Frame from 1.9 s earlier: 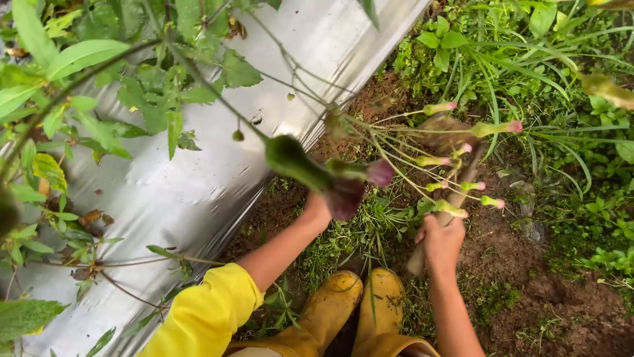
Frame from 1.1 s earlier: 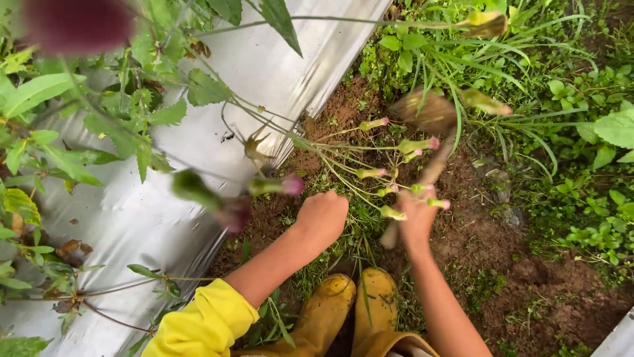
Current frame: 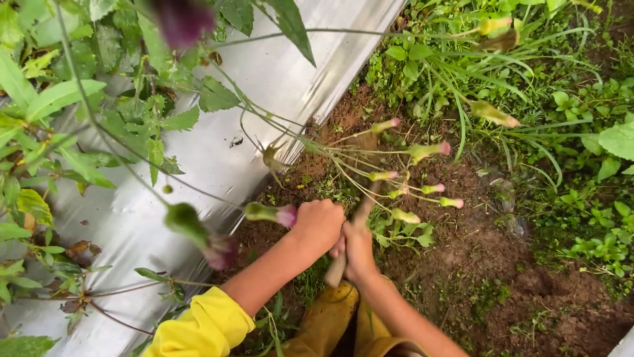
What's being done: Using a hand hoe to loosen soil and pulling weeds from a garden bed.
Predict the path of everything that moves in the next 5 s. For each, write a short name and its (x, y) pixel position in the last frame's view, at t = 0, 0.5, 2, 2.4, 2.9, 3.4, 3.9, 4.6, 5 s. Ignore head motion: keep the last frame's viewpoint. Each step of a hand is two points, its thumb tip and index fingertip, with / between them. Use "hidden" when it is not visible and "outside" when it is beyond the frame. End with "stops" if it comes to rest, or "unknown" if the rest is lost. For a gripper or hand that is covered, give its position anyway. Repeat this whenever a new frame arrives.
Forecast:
hand hoe with wooden handle: (365, 208) (379, 203) (408, 229) (406, 226) (406, 230) (388, 240) (393, 234) stops
clump of green weeds: (391, 232) (391, 232) (352, 269) (332, 296) (326, 308) (284, 318) stops
left hand: (338, 224)/(329, 229) (321, 216)/(325, 220) (315, 259)/(310, 264) (312, 295)/(316, 278) (301, 299)/(302, 295) (327, 219)/(338, 210) (329, 197)/(341, 188) (333, 188)/(329, 187) (333, 193)/(327, 191)
right hand: (340, 230)/(343, 236) (359, 228)/(360, 235) (393, 257)/(397, 253) (388, 253)/(391, 250) (389, 260)/(390, 256) (371, 276)/(378, 276) (373, 268)/(383, 269) stops

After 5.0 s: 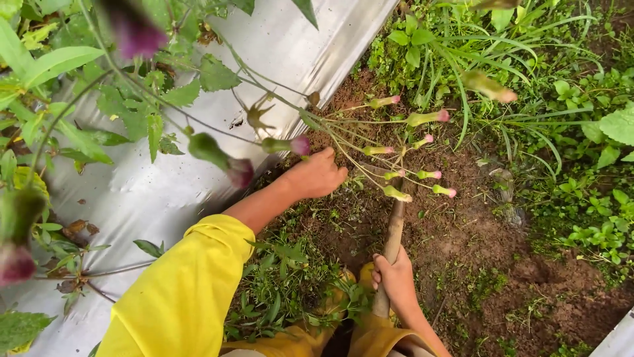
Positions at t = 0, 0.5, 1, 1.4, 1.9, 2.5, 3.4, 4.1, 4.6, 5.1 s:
hand hoe with wooden handle: (395, 224) (394, 226) (395, 225) (396, 226) (395, 226) (396, 225) (396, 225) (396, 225) (396, 224) (372, 244)
clump of green weeds: (282, 293) (282, 293) (282, 293) (282, 293) (282, 293) (282, 293) (282, 293) (282, 293) (282, 301) (277, 314)
left hand: (335, 179)/(328, 177) (326, 210)/(341, 198) (315, 186)/(324, 179) (316, 176)/(324, 172) (316, 177)/(328, 174) (322, 206)/(324, 208) (329, 156)/(344, 147) (315, 214)/(340, 201) (297, 247)/(326, 246) (275, 296)/(283, 290)
right hand: (374, 256)/(383, 255) (374, 254)/(383, 254) (375, 256)/(384, 255) (374, 256)/(384, 254) (375, 257)/(383, 254) (375, 258)/(381, 251) (374, 258)/(383, 253) (375, 256)/(384, 253) (377, 258)/(385, 255) (368, 284)/(369, 275)

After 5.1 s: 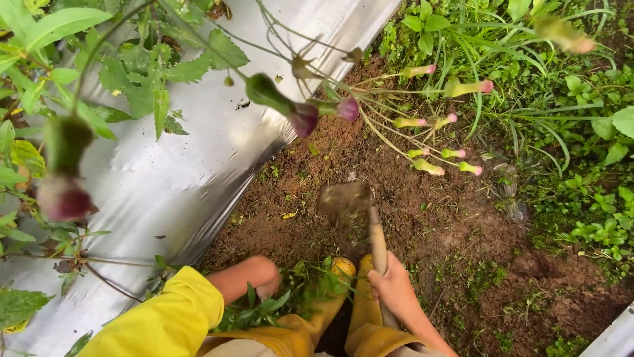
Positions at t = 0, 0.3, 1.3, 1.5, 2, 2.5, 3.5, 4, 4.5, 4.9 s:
hand hoe with wooden handle: (376, 236) (409, 209) (412, 208) stops
clump of green weeds: (282, 300) (287, 288) stops
left hand: (276, 284)/(284, 279) (303, 229)/(309, 231) (340, 207)/(341, 211) (345, 229)/(354, 225) (314, 233)/(318, 234) (315, 199)/(317, 201) (308, 179)/(305, 181) (320, 147)/(326, 158) (325, 151)/(336, 165) (335, 177)/(319, 186)
right hand: (371, 275)/(372, 267) (390, 244)/(395, 239) (397, 240)/(397, 234) (398, 241)/(398, 235) (399, 241)/(400, 233) (398, 242)/(401, 231) (396, 241)/(398, 233) stops

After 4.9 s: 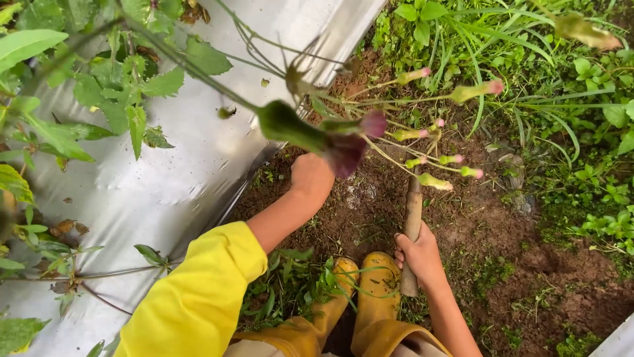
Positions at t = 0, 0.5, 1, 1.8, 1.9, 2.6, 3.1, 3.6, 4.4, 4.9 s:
hand hoe with wooden handle: (413, 203) (415, 203) (417, 208) (407, 252) (407, 263) (506, 276) (507, 274) (555, 271) (556, 264) (539, 264)
clump of green weeds: (285, 290) (285, 290) (285, 290) (292, 297) (289, 301) (312, 288) hidden hidden hidden hidden
left hand: (331, 174)/(315, 185) (349, 181)/(350, 184) (330, 191)/(344, 179) (301, 283)/(316, 268) (301, 288)/(312, 271) (314, 269)/(317, 259) (560, 169)/(566, 175) (529, 228)/(556, 231) (501, 224)/(533, 237) (477, 221)/(499, 233)
right hand: (398, 238)/(399, 233) (398, 239)/(400, 234) (402, 238)/(403, 233) (410, 305)/(411, 289) (412, 312)/(415, 306) (473, 302)/(482, 307) (486, 290)/(487, 293) (530, 292)/(528, 291) (528, 285)/(524, 277) (517, 284)/(513, 275)

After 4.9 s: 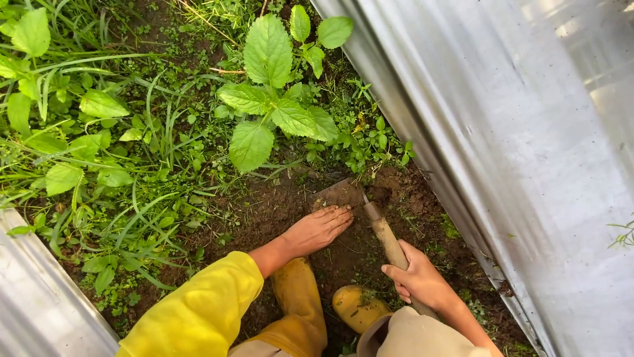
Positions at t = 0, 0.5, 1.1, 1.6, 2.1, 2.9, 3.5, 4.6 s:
hand hoe with wooden handle: (379, 226) (385, 226) (414, 202) (426, 220) (439, 197) (391, 178) (389, 184) (375, 192)
left hand: (336, 233)/(352, 220) (318, 240)/(337, 235) (330, 194)/(355, 196) (382, 155)/(395, 139) (369, 146)/(380, 142) (321, 178)/(323, 169) (351, 142)/(347, 113) (328, 161)/(328, 150)
right hand: (382, 268)/(382, 247) (387, 270)/(391, 248) (401, 251)/(414, 237) (411, 253)/(429, 241) (411, 237)/(417, 229) (371, 224)/(379, 215) (370, 227)/(376, 222) (361, 231)/(364, 225)

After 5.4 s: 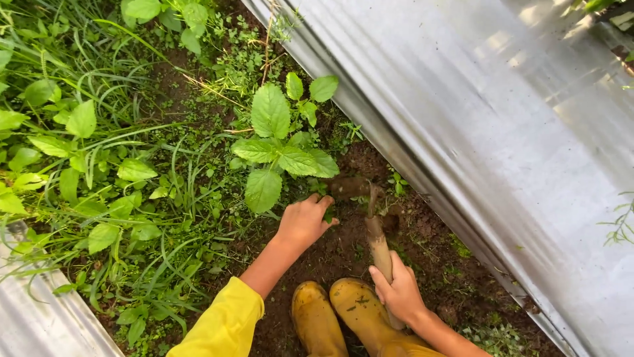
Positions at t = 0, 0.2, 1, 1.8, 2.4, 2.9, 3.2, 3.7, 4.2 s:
hand hoe with wooden handle: (374, 228) (383, 215) (374, 223) (372, 214) (497, 221) stops
left hand: (334, 224)/(330, 200) (338, 229)/(329, 204) (338, 230)/(325, 215) (340, 233)/(325, 217) (413, 198)/(395, 175) (408, 181)/(394, 179) (369, 188)/(368, 197) (398, 212)/(379, 188) (352, 208)/(348, 210)
right hand: (370, 268)/(374, 270) (369, 254)/(374, 254) (369, 257)/(377, 256) (370, 259)/(377, 259) (440, 246)/(443, 248) stops

